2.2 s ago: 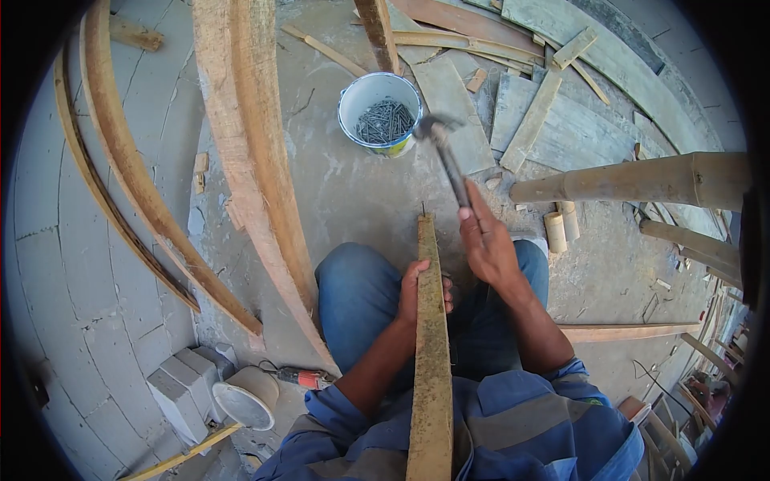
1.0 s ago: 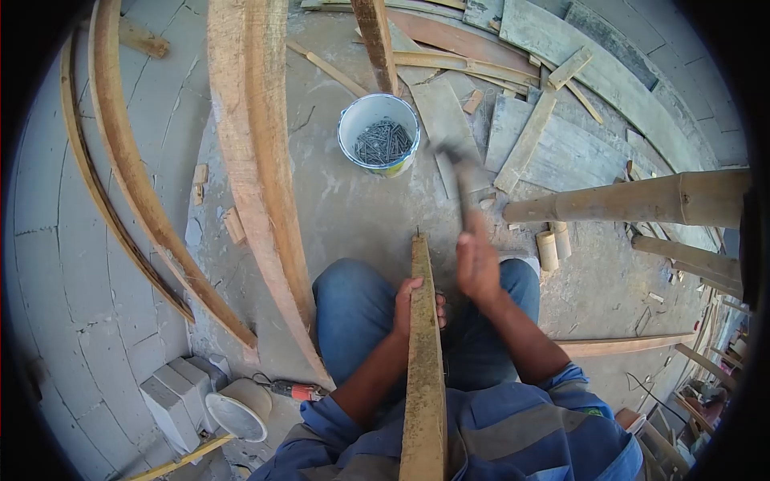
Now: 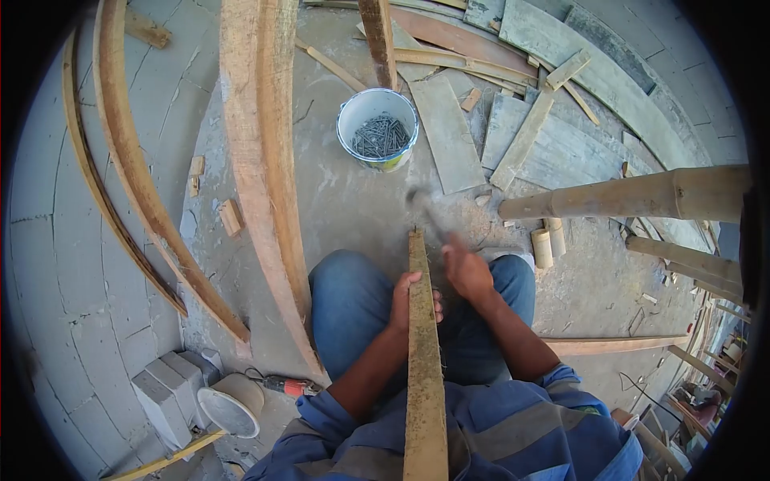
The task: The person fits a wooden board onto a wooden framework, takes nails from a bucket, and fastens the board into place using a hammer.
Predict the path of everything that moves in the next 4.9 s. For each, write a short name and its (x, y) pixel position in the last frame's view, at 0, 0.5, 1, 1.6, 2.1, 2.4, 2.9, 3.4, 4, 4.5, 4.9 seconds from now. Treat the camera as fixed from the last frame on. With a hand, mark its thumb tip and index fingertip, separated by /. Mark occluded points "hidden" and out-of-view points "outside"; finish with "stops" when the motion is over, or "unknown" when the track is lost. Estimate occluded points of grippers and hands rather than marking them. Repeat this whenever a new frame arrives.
short weathered wooden board: (425, 351) (430, 340) (435, 288) (437, 284) (433, 294) (433, 293) (412, 290) (406, 288) (410, 285) (422, 314) (419, 309)
claw hammer: (433, 222) (483, 196) (516, 220) (509, 218) stops
steel nail: hidden hidden hidden hidden hidden hidden hidden hidden hidden (452, 178) (420, 141)
left hand: (415, 271)/(434, 280) (428, 255)/(435, 265) (456, 244)/(444, 222) (465, 255)/(456, 227) (462, 255)/(436, 223) (435, 226)/(424, 215) (419, 233)/(415, 226) (413, 227)/(400, 221) (415, 227)/(404, 217) (434, 248)/(428, 237) (433, 247)/(426, 235)
right hand: (447, 250)/(452, 233) (470, 208)/(466, 218) (488, 178)/(485, 173) (472, 136)/(463, 142) (453, 179)/(465, 180) (444, 176)/(426, 183) (398, 126)/(397, 115) (378, 140)/(380, 138) (379, 113)/(378, 112) (472, 180)/(472, 183) (426, 140)/(426, 139)

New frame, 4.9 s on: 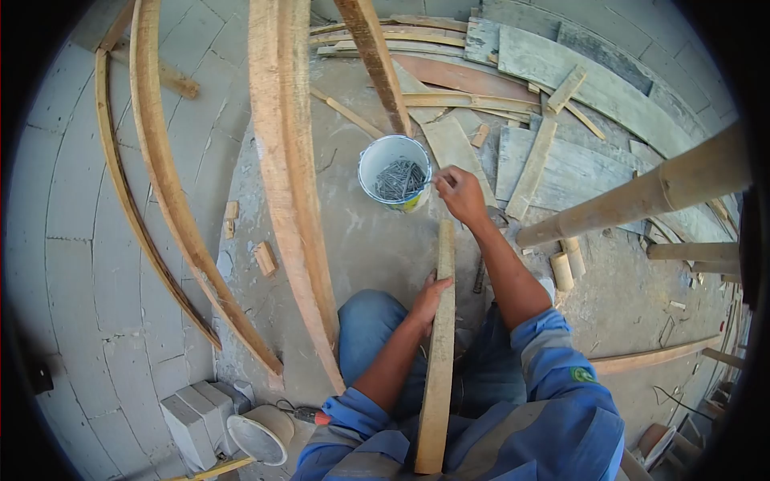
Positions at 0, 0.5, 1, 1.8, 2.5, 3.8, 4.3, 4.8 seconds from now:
claw hammer: (484, 260) (484, 260) (484, 260) (484, 260) (490, 228) (481, 224) (474, 226) (472, 228)
steel nail: hidden hidden hidden (419, 185) (444, 222) stops
left hand: (451, 277)/(445, 268) (442, 270)/(441, 262) (440, 272)/(439, 262) (447, 273)/(438, 266) (446, 218)/(444, 213) (453, 218)/(452, 217) stops
right hand: (436, 180)/(436, 179) (396, 179)/(395, 174) (395, 172)/(395, 170) (418, 179)/(417, 174) (472, 225)/(477, 224) (481, 257)/(490, 237) (475, 256)/(484, 238) (476, 263)/(483, 243)

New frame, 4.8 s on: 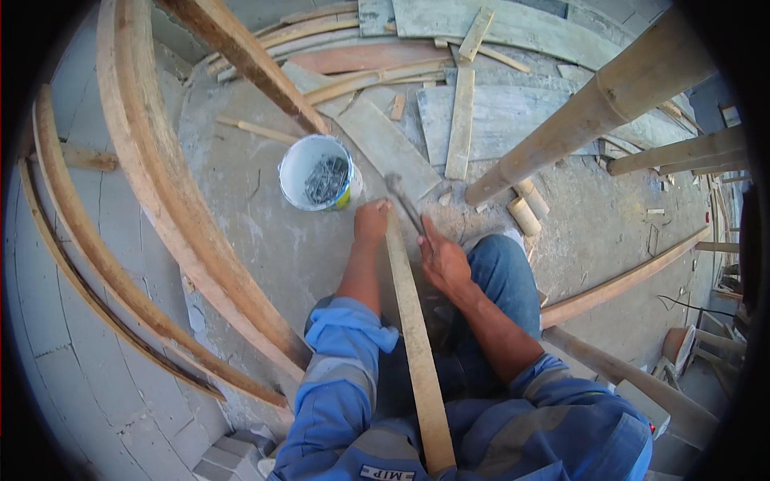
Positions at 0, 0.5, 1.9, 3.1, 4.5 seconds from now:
short weathered wooden board: (413, 325) (413, 324) (417, 326) (418, 324) (435, 241)
claw hammer: (408, 207) (409, 207) (456, 184) (421, 191) (428, 175)
left hand: (389, 203)/(386, 205) (378, 210)/(385, 203) (391, 219)/(400, 227) (388, 223)/(399, 232) (386, 139)/(372, 130)
right hand: (424, 242)/(426, 218) (424, 242)/(426, 219) (438, 231)/(450, 202) (421, 231)/(429, 219) (435, 210)/(415, 212)

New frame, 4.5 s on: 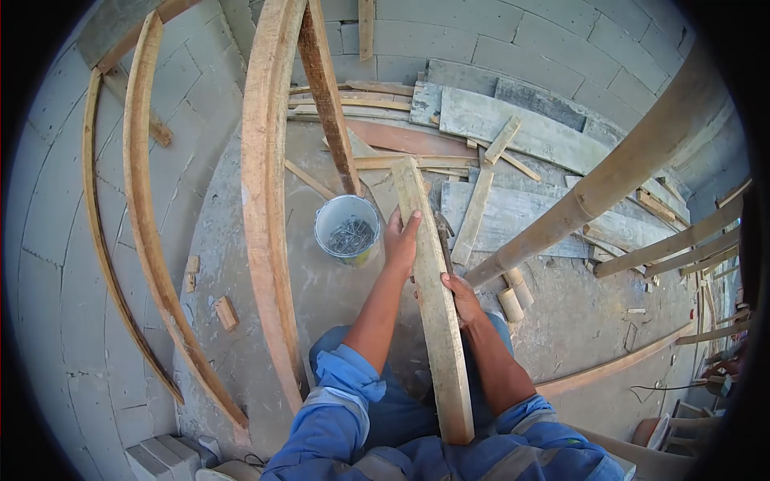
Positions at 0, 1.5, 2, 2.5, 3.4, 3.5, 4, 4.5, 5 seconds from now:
short weathered wooden board: (437, 301) (387, 348) (440, 338) (446, 300) (426, 279) (419, 302) (419, 429) (391, 369) (432, 324)
claw hammer: (444, 247) (418, 254) (435, 265) (467, 255) (482, 266) (487, 278) (492, 352) (463, 321) (445, 254)
steel nail: hidden hidden hidden hidden (429, 168) (432, 182) (502, 324) (407, 237) hidden
left hand: (418, 213)/(407, 204) (417, 380)/(389, 362) (423, 366)/(443, 327) (404, 198)/(394, 181) (365, 201)/(321, 132) (350, 237)/(289, 138) outside/(105, 302) (219, 367)/(204, 193) (446, 378)/(446, 357)
right hand: (443, 274)/(426, 275) (412, 278)/(418, 280) (424, 287)/(421, 292) (460, 302)/(451, 291) (490, 380)/(475, 334) (487, 399)/(479, 349) (504, 463)/(425, 404) (467, 449)/(437, 370) (421, 262)/(432, 277)

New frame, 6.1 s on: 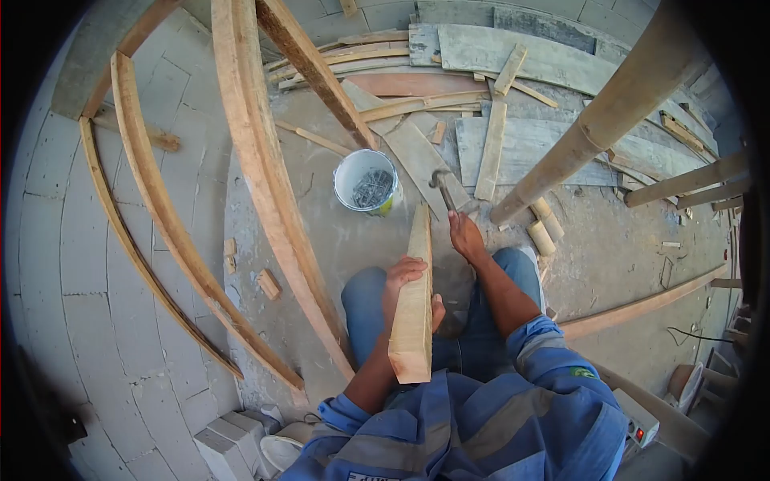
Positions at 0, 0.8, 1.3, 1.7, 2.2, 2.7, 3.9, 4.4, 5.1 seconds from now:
short weathered wooden board: (415, 295) (489, 256) (484, 301) (479, 296) (389, 131) hidden hidden hidden hidden
claw hammer: (446, 197) (488, 202) (511, 267) (511, 263) (483, 6) hidden hidden hidden hidden
left hand: (437, 296)/(420, 277) (433, 258)/(404, 217) (433, 257)/(399, 226) (408, 264)/(370, 214) (554, 414)/(462, 298) unknown
right hand: (451, 216)/(455, 224) (488, 247)/(476, 233) (533, 333)/(485, 297) (525, 330)/(486, 292) (447, 276)/(444, 142) unknown

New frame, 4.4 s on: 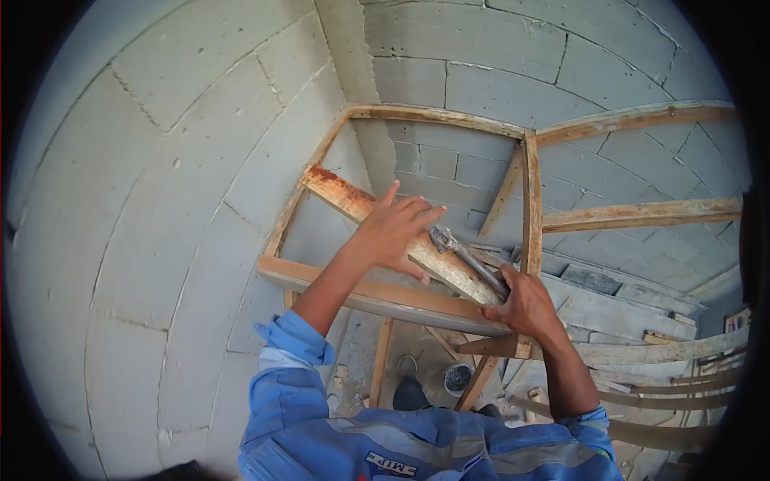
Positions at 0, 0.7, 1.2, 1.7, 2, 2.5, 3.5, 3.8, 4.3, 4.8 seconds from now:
short weathered wooden board: (407, 237) (406, 197) (427, 200) (437, 199) (438, 191) (439, 185) (430, 180) (410, 177) (405, 178) (404, 183)
claw hammer: (472, 262) (446, 209) (447, 204) (440, 204) (446, 194) (447, 192) (449, 185) (451, 177) (425, 258) (424, 226)
left hand: (428, 280)/(442, 211) (413, 217)/(406, 192) (419, 215)/(409, 189) (421, 216)/(408, 192) (423, 208)/(411, 185) (427, 199)/(420, 173) (427, 199)/(419, 170) (423, 194)/(412, 171) (420, 192)/(410, 170) (418, 200)/(409, 179)
right hand: (487, 310)/(505, 283) (464, 226)/(476, 215) (463, 225)/(470, 213) (462, 224)/(470, 210) (463, 215)/(471, 199) (466, 209)/(472, 193) (469, 204)/(477, 195) (458, 194)/(470, 192) (430, 267)/(442, 272) (410, 213)/(415, 227)

